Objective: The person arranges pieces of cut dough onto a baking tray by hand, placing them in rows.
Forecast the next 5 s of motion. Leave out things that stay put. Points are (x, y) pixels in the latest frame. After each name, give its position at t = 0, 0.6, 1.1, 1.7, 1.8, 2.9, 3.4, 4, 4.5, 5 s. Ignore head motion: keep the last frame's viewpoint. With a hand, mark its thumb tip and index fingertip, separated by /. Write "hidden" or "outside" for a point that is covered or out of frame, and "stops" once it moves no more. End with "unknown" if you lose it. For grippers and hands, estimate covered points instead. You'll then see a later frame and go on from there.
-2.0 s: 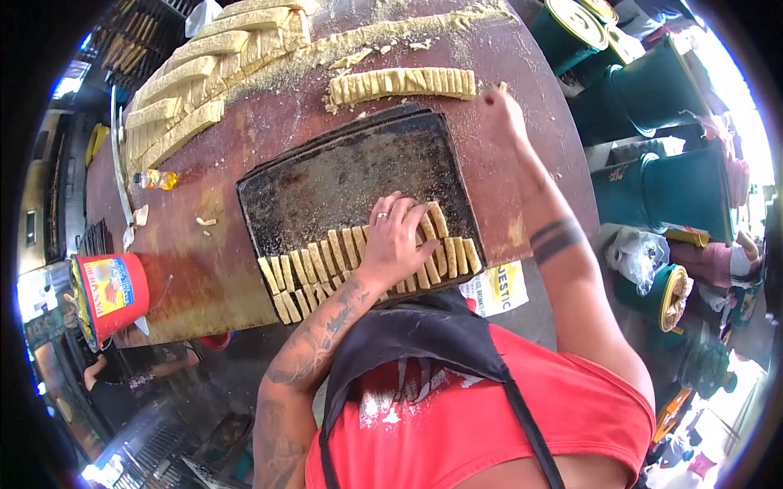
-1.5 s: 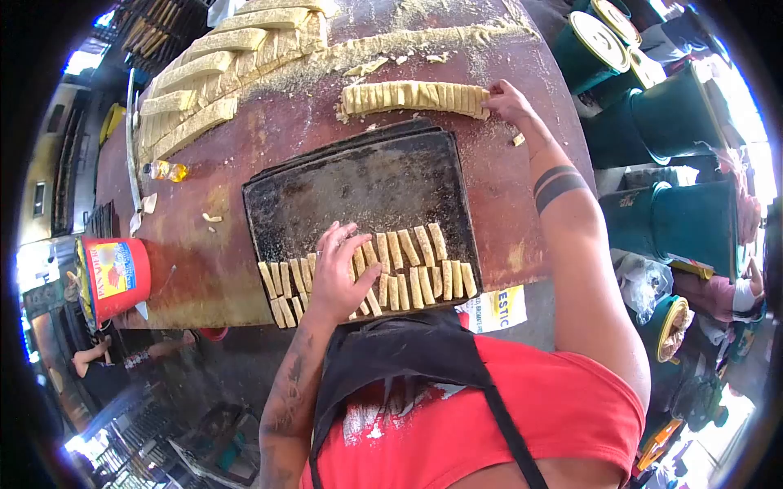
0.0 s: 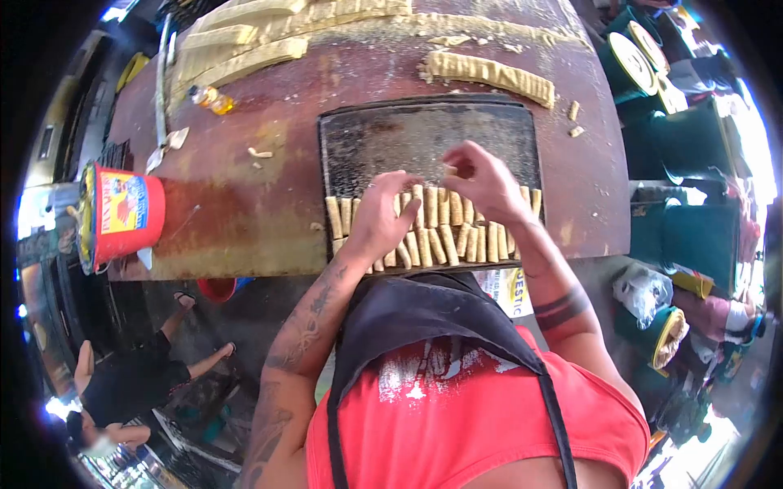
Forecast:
cut dough stick: (448, 170) (330, 175) stops
bunch of cut dough sticks: (544, 93) (544, 93) (544, 93) (546, 96) (547, 97) (327, 184) (298, 207) (314, 195) (333, 190) (354, 187)
left hand: (413, 203)/(414, 181) (334, 221)/(326, 205) (341, 228)/(329, 207) (358, 233)/(347, 210) (359, 234)/(348, 211) (351, 187)/(354, 174) (316, 207)/(312, 196) (330, 198)/(331, 185) (341, 194)/(345, 180) (360, 189)/(362, 176)
right hand: (447, 180)/(447, 161) (325, 176)/(329, 158) (549, 89)/(551, 78) (546, 99)/(542, 91) (546, 100)/(543, 89) (354, 181)/(359, 167) (341, 164)/(346, 150) (360, 156)/(366, 145) (367, 162)/(370, 148) (378, 164)/(381, 152)

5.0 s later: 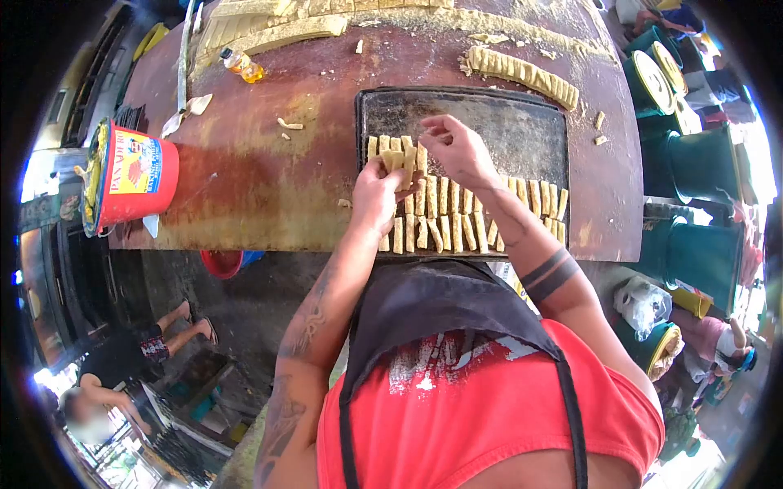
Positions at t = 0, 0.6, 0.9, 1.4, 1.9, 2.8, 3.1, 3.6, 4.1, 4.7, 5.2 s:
bunch of cut dough sticks: (399, 163) (423, 158) (420, 163) hidden hidden hidden hidden hidden hidden hidden hidden
bunch of cut dough sticks: (570, 95) (570, 95) (570, 95) (570, 95) (566, 98) (492, 138) (462, 145) (419, 166) (464, 155) (507, 149) (469, 146)
left hand: (401, 167)/(403, 155) (430, 165)/(429, 159) (430, 170)/(429, 158) (440, 180)/(442, 163) (423, 198)/(419, 172) (491, 148)/(482, 125) (460, 154)/(457, 146) (423, 172)/(424, 162) (478, 166)/(473, 158) (472, 152)/(471, 139) (483, 148)/(479, 133)
right hand: (423, 144)/(425, 134) (434, 149)/(431, 139) (442, 146)/(441, 132) (483, 121)/(488, 111) (570, 99)/(564, 96) (496, 138)/(485, 115) (470, 139)/(468, 121) (477, 149)/(480, 139) (481, 155)/(477, 136) (506, 146)/(508, 134) (479, 156)/(482, 131)

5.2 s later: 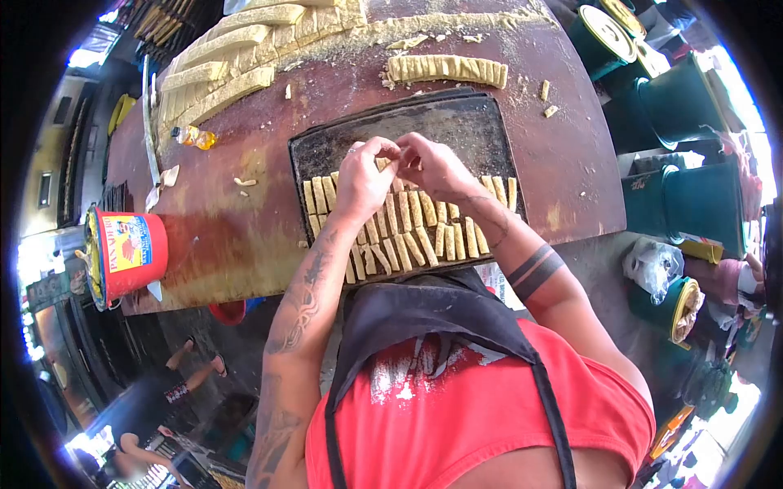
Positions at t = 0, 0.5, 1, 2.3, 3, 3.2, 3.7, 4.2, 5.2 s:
bunch of cut dough sticks: (389, 166) (446, 163) hidden hidden hidden hidden hidden hidden hidden
small bunch of dough sticks: (500, 76) (500, 76) (496, 78) (470, 161) (483, 154) (497, 147) (492, 156) (492, 156) hidden
small bunch of dough sticks: hidden hidden hidden (502, 75) (502, 75) (502, 75) (495, 77) (511, 94) (504, 156)
left hand: (400, 164)/(393, 151) (420, 180)/(411, 149) (424, 185)/(413, 149) (440, 184)/(432, 158) (464, 203)/(471, 176) (462, 202)/(465, 176) (474, 194)/(472, 165) (444, 190)/(441, 164) (497, 160)/(494, 146)
right hand: (401, 173)/(399, 147) (448, 154)/(445, 138) (498, 75)/(496, 68) (469, 155)/(468, 144) (476, 156)/(474, 145) (497, 143)/(495, 133) (495, 67)/(502, 60) (515, 88)/(513, 83) (506, 154)/(510, 145)

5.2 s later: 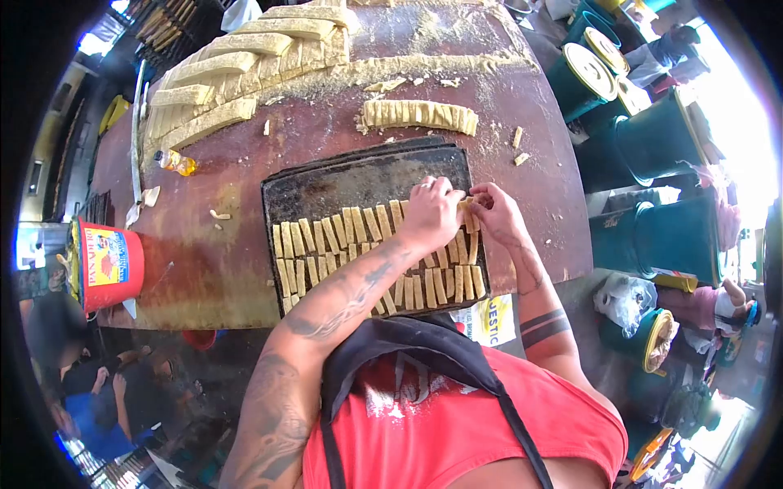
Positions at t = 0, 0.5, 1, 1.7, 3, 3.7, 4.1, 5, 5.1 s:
small bunch of dough sticks: (467, 208) (386, 210) (274, 205) stops
bunch of cut dough sticks: (469, 121) (469, 121) (469, 121) (451, 118) (359, 198) (276, 239) (292, 217) (317, 208) (310, 210)
left hand: (459, 213)/(457, 198) (385, 213)/(383, 210) (265, 191)/(264, 186) (267, 241)/(252, 217) (368, 203)/(359, 175) (270, 243)/(270, 234) (283, 216)/(285, 213) (311, 212)/(311, 207) (305, 215)/(307, 208)
right hand: (470, 205)/(475, 196) (468, 211)/(474, 204) (270, 193)/(276, 182) (449, 106)/(455, 94) (353, 195)/(354, 179) (283, 189)/(287, 178) (293, 192)/(295, 181) (313, 195)/(315, 184) (318, 189)/(321, 179)

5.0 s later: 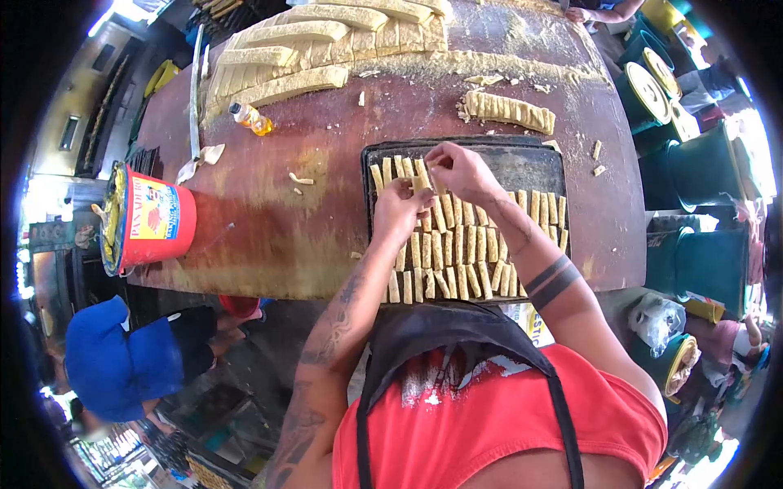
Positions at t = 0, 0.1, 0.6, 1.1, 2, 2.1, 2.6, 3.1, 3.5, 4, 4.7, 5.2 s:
bunch of cut dough sticks: (418, 186) (414, 187) (452, 174) hidden hidden hidden hidden hidden hidden hidden hidden hidden
small bunch of dough sticks: (547, 121) (547, 121) (547, 121) (542, 123) (485, 154) (465, 168) (474, 174) (493, 175) (493, 175) (493, 175) hidden hidden
small bunch of dough sticks: hidden hidden hidden hidden (543, 120) (543, 120) (543, 120) (543, 120) (543, 120) (549, 122) (523, 169) (526, 175)
left hand: (425, 188)/(420, 183) (419, 189)/(418, 183) (430, 196)/(425, 186) (374, 251)/(370, 246) (411, 235)/(408, 223) (418, 237)/(418, 226) (388, 246)/(387, 238) (415, 244)/(413, 234) (410, 267)/(405, 258) (419, 267)/(414, 256) (441, 244)/(440, 234) (453, 249)/(451, 238)
right hand: (431, 171)/(430, 161) (433, 166)/(433, 157) (452, 158)/(452, 153) (548, 125)/(545, 114) (491, 148)/(487, 140) (465, 162)/(467, 152) (474, 170)/(477, 158) (503, 169)/(503, 159) (545, 109)/(547, 103) (547, 120)/(551, 112) (520, 165)/(521, 156) (530, 168)/(531, 161)

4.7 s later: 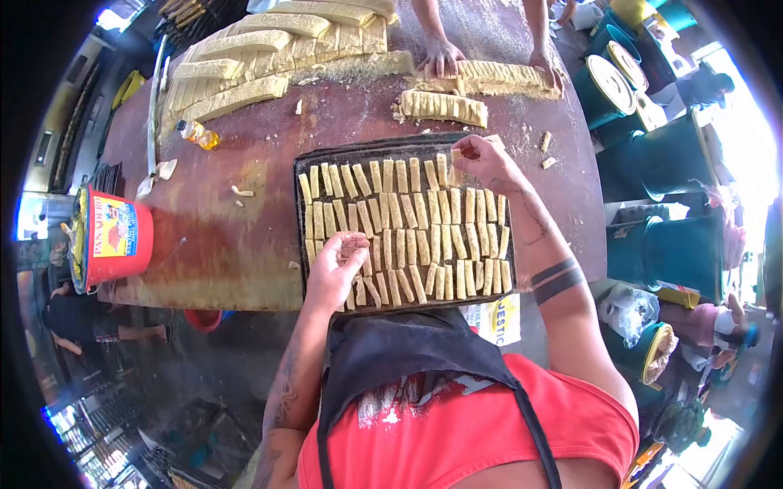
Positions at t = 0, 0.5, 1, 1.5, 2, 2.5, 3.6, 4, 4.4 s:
wedge-shaped dough chunk: (494, 141) (494, 141) (494, 141) (502, 147) (503, 181) (500, 179) (498, 166) (504, 169) (506, 173)
left hand: (364, 249)/(364, 239) (377, 254)/(376, 242) (383, 261)/(380, 248) (410, 255)/(406, 242) (494, 163)/(503, 169) (480, 200)/(478, 195) (495, 200)/(500, 176) (480, 213)/(480, 192) (382, 234)/(376, 232)
right hand: (452, 161)/(454, 153) (463, 164)/(465, 157) (508, 131)/(506, 120) (507, 157)/(506, 148) (513, 190)/(511, 170) (499, 170)/(498, 161) (519, 154)/(518, 143) (510, 173)/(509, 160) (514, 179)/(519, 189)

